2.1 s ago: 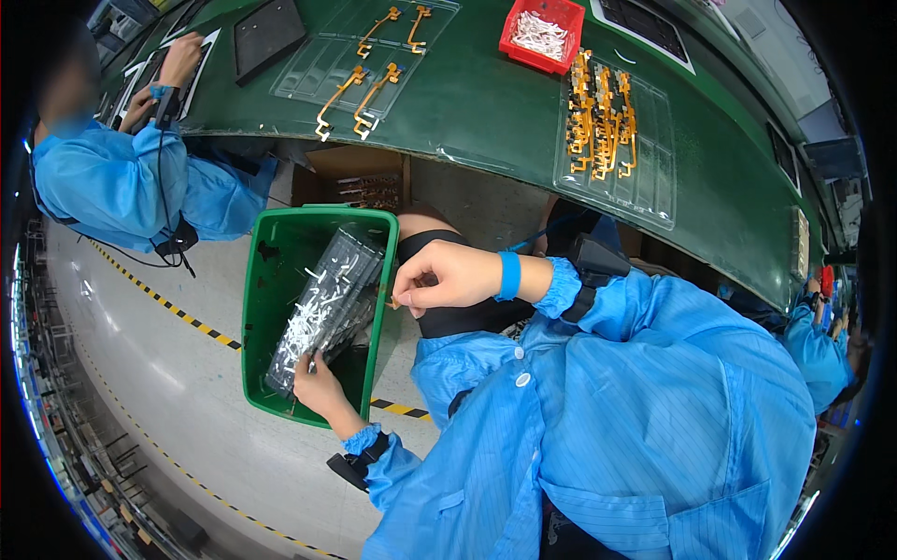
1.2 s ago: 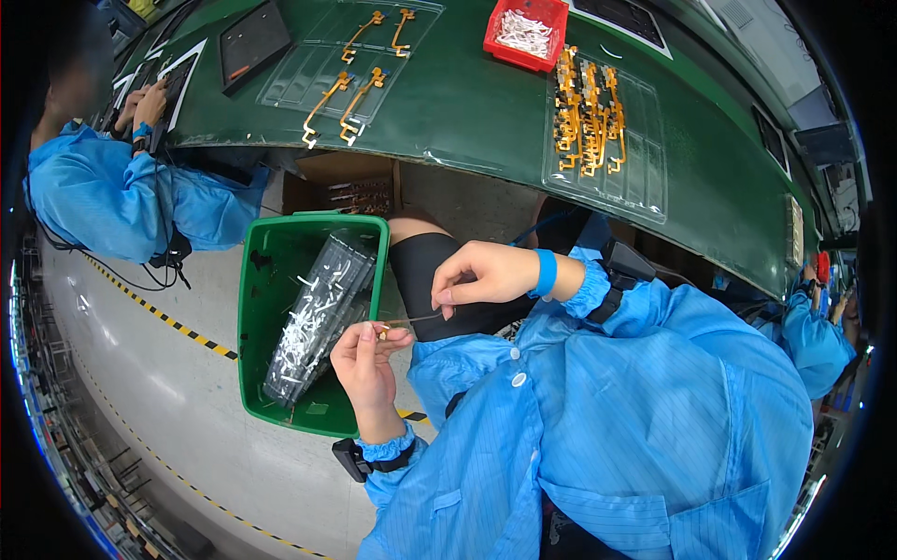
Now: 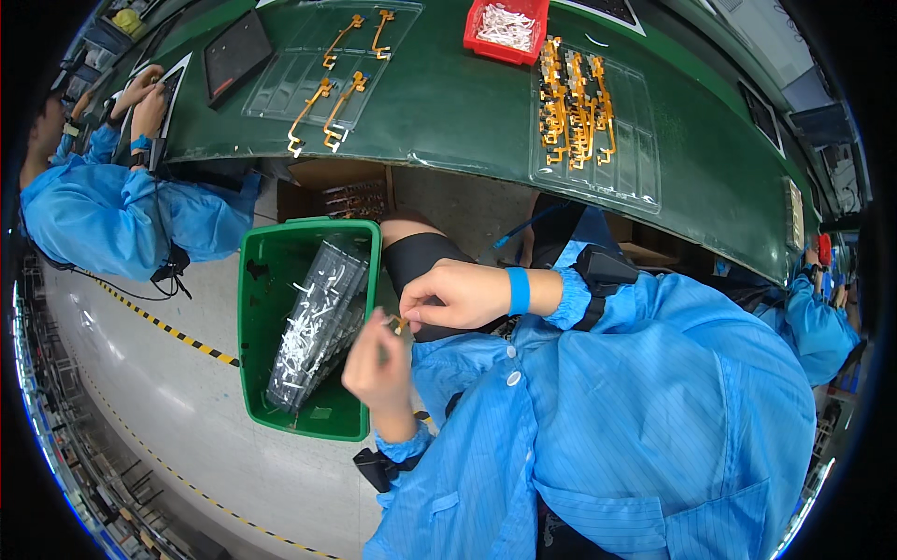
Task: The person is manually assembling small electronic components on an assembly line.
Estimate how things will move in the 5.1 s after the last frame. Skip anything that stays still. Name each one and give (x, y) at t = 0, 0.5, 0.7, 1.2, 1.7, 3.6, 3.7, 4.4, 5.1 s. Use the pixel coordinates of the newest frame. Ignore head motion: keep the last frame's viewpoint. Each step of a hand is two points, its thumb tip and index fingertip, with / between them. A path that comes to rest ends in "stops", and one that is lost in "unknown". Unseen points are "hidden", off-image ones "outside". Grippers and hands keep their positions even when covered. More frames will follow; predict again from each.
orange flex cable: (399, 323) (381, 311) (383, 310) (397, 302) (396, 306) (398, 293) (398, 293) (401, 299) (411, 296)
left hand: (380, 328)/(379, 318) (364, 328)/(376, 318) (373, 322)/(383, 316) (398, 312)/(404, 305) (390, 316)/(400, 308) (400, 301)/(393, 293) (400, 301)/(394, 293) (399, 307)/(399, 298) (404, 309)/(405, 303)
right hand: (417, 321)/(413, 321) (396, 306)/(393, 313) (403, 313)/(399, 315) (410, 315)/(410, 316) (408, 319)/(407, 318) (424, 313)/(423, 304) (423, 313)/(424, 304) (426, 305)/(418, 303) (423, 311)/(420, 314)

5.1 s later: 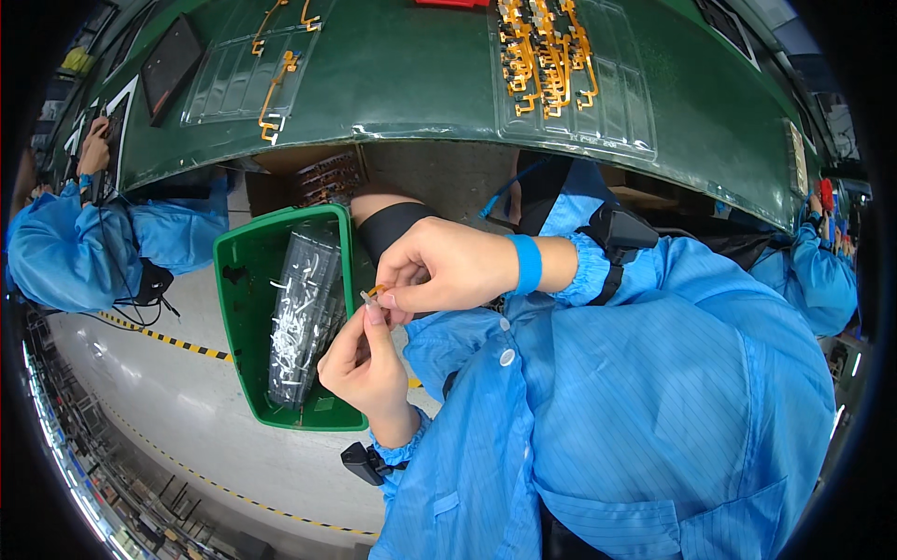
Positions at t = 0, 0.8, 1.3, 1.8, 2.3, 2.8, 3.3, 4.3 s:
orange flex cable: (376, 291) (367, 279) (375, 288) (370, 217) (360, 217) (211, 105) (242, 105) (238, 85)
left hand: (370, 306)/(372, 297) (366, 289)/(359, 281) (377, 293)/(376, 288) (306, 356)/(328, 358) (330, 227)/(338, 218) (212, 108)/(220, 103) (239, 96)/(240, 93) (571, 111)/(574, 91)
right hand: (388, 309)/(388, 309) (389, 289)/(380, 290) (406, 295)/(401, 289) (387, 234)/(373, 226) (389, 236)/(381, 228) (467, 209)/(461, 202) (524, 230)/(520, 226) (610, 139)/(614, 103)

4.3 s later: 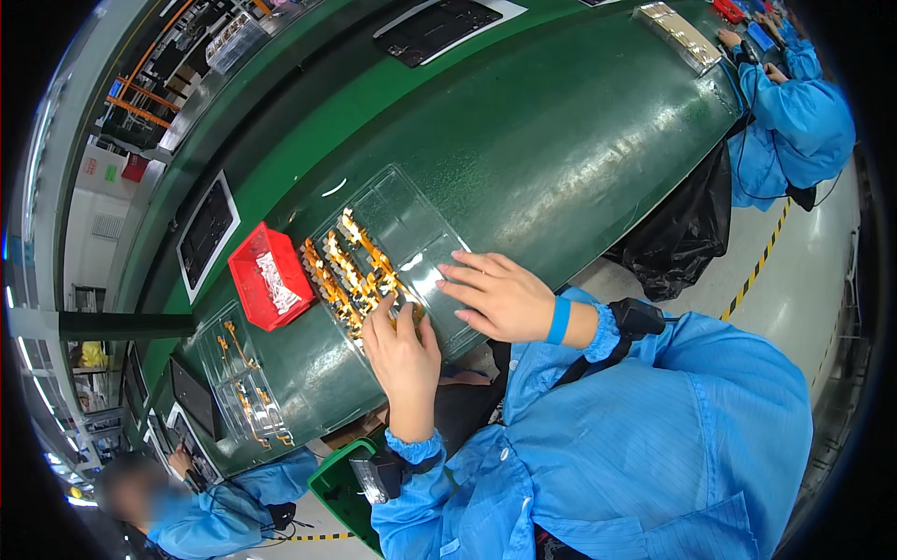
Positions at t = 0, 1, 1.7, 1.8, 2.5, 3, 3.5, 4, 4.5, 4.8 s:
orange flex cable: hidden (381, 301) (371, 371) (410, 397) (422, 494) (401, 513) (396, 513) (397, 513) (399, 511) (389, 508)
left hand: (421, 321)/(410, 307) (412, 309)/(403, 312) (355, 379)/(369, 377) (395, 413)/(410, 412) (423, 509)/(423, 502) (394, 516)/(394, 516) (395, 533)/(395, 532) (403, 517)/(397, 520) (406, 510)/(406, 511) (401, 530)/(382, 533)
right hand: (465, 314)/(445, 283) (463, 315)/(446, 284) (467, 329)/(442, 326) (453, 324)/(428, 347) (407, 485)/(422, 490) (390, 511)/(405, 513) (389, 512)/(403, 513) (390, 509)/(399, 510) (393, 515)/(401, 512) (379, 507)/(388, 507)

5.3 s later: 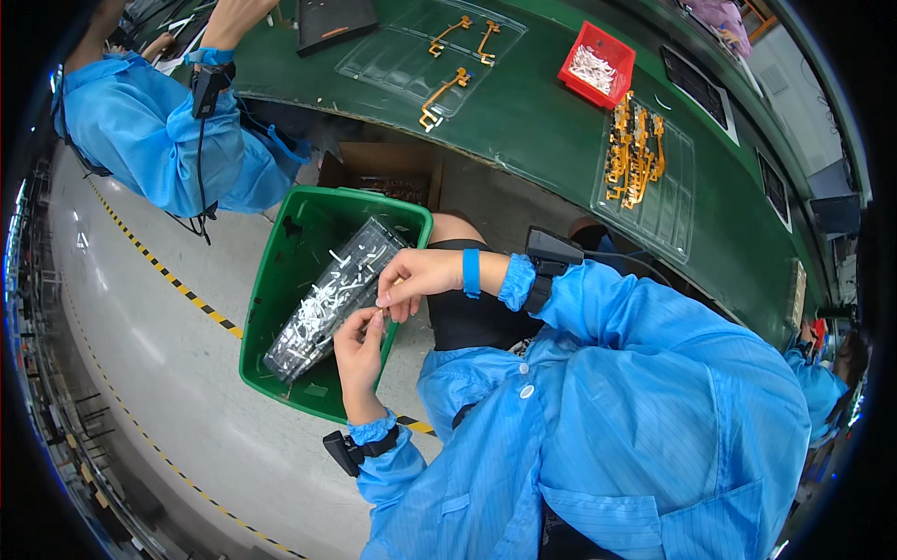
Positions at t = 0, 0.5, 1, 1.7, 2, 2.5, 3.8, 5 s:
orange flex cable: (383, 309) (385, 294) (380, 279) (384, 277) (395, 281) (412, 286) (410, 296) (419, 293)
left hand: (380, 315)/(384, 315) (388, 301)/(383, 297) (304, 342)/(288, 346) (358, 297)/(368, 285) (371, 291)/(385, 273) (381, 289)/(380, 282) (392, 305)/(381, 293) (326, 337)/(298, 326)
right hand: (384, 303)/(389, 311) (392, 293)/(392, 300) (387, 275)/(383, 282) (400, 269)/(394, 278) (409, 275)/(404, 283) (432, 277)/(432, 290) (426, 292)/(418, 297) (430, 292)/(420, 300)

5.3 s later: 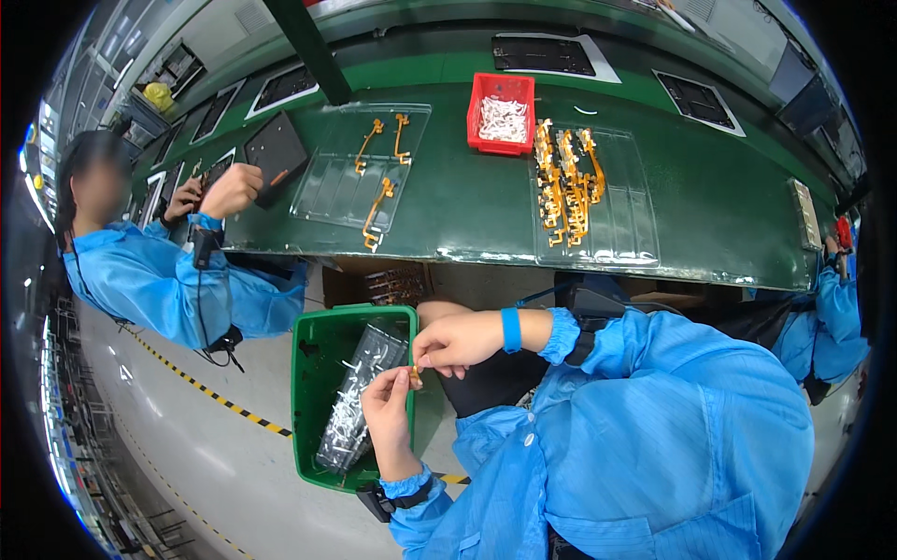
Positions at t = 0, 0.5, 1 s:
orange flex cable: (415, 372) (420, 319) (390, 265)
left hand: (401, 372)/(407, 367) (403, 309)/(411, 313) (382, 252)/(387, 250)
right hand: (421, 364)/(428, 372) (433, 310)/(436, 322) (411, 270)/(400, 284)

